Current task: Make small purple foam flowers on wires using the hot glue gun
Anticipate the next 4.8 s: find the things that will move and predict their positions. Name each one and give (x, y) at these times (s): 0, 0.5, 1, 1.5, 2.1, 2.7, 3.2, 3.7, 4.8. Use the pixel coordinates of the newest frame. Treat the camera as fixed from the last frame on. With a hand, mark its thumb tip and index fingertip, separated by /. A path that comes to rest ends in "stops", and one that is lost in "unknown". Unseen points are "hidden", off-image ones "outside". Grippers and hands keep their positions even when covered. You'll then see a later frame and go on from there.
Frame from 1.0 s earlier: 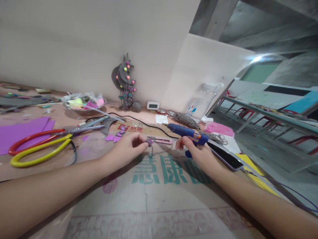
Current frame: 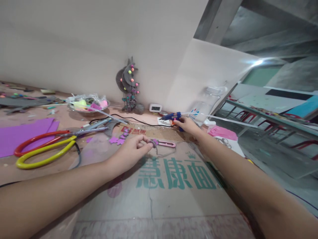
small purple foam flower with stem: (155, 143) (154, 142) (154, 144) (156, 148) (156, 147) (156, 146) (158, 149) stops
left hand: (154, 144)/(152, 147) (153, 141)/(151, 144) (154, 145)/(151, 149) (154, 148)/(152, 150) (154, 148)/(151, 151) (154, 148)/(152, 151) (156, 151)/(152, 155) (158, 149)/(156, 153) (157, 149)/(153, 156)
right hand: (174, 121)/(176, 122) (171, 132)/(173, 133) (161, 152)/(165, 142) (166, 151)/(163, 150) (165, 151)/(166, 143) (163, 153)/(162, 145) (165, 149)/(164, 152) (162, 148)/(162, 151) (161, 148)/(161, 152)

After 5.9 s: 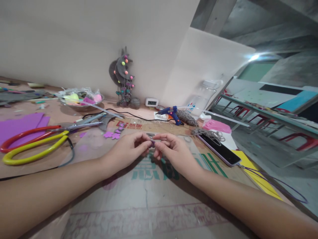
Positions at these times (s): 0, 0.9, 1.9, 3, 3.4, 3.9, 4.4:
right hand: (155, 143)/(152, 140) (154, 142)/(154, 144) (167, 130)/(165, 124) (164, 133)/(169, 136) (164, 136)/(168, 137) (163, 135)/(167, 136) (165, 140)/(165, 137)

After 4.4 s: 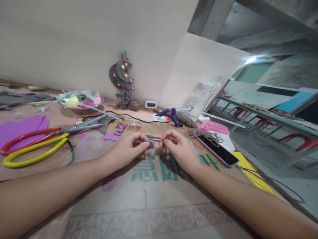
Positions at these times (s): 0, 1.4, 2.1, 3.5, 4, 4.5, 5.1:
small pink thread snips: (157, 139) (157, 139) (157, 139) (174, 119) (161, 143) (158, 145) (158, 147)
left hand: (150, 144)/(148, 147) (149, 141)/(151, 144) (148, 136)/(150, 144) (150, 145)/(150, 148) stops
right hand: (163, 141)/(164, 138) (154, 144)/(153, 148) (153, 150)/(154, 153) (178, 121)/(171, 119) (165, 145)/(157, 139) (162, 148)/(154, 143) (160, 149)/(154, 146)

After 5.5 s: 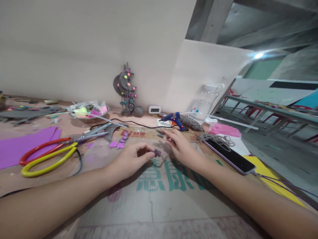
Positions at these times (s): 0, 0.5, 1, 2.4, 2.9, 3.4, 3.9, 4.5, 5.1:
blue hot glue gun: (172, 118) (172, 118) (172, 118) (172, 118) (172, 118) (172, 118) (172, 118) (172, 117) (187, 123)
small pink thread snips: (163, 135) (156, 140) stops
left hand: (155, 154)/(154, 157) (153, 151)/(154, 154) (154, 150)/(155, 155) (152, 148)/(152, 151) (154, 152)/(154, 155) (152, 151)/(151, 153) stops
right hand: (168, 140)/(161, 131) (159, 151)/(158, 152) (157, 156)/(157, 158) (165, 145)/(162, 146) (159, 153)/(160, 157) (156, 164)/(157, 164) (180, 130)/(180, 126) (173, 124)/(176, 120) (179, 131)/(177, 131)

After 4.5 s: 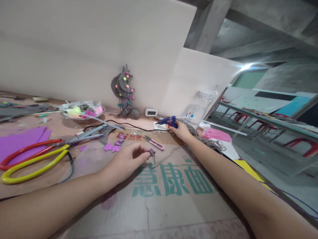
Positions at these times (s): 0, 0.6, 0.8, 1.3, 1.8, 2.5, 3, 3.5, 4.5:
blue hot glue gun: (168, 121) (184, 129) (183, 149) (179, 162) (177, 162) (177, 162) (177, 161) (177, 161) (179, 159)
right hand: (169, 127)/(172, 124) (176, 135)/(173, 135) (174, 150)/(174, 151) (171, 164)/(177, 164) (169, 166)/(176, 166) (169, 166)/(176, 165) (169, 166)/(176, 165) (169, 165)/(177, 166) (170, 163)/(177, 164)

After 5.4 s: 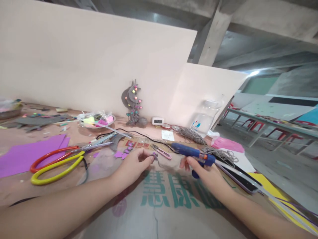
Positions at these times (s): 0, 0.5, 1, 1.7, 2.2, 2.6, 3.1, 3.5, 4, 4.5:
blue hot glue gun: (193, 154) (182, 130) (178, 130) (176, 132) stops
small purple foam flower with stem: (155, 157) (156, 157) (157, 158) (156, 158) (157, 158) (158, 161) stops
left hand: (155, 157)/(151, 160) (156, 158)/(152, 162) (156, 159)/(153, 163) (156, 159)/(153, 163) (156, 160)/(154, 163) (157, 163)/(155, 166) (157, 162)/(155, 165) (157, 163)/(156, 166) (157, 163)/(157, 170) (157, 163)/(157, 168)
right hand: (188, 156)/(185, 165) (180, 134)/(182, 136) (177, 133)/(179, 135) (167, 153)/(173, 154) (163, 166)/(162, 154) (164, 165)/(164, 166) (166, 165)/(163, 159) (164, 164)/(164, 165) (163, 168)/(161, 168) (165, 166)/(163, 161)

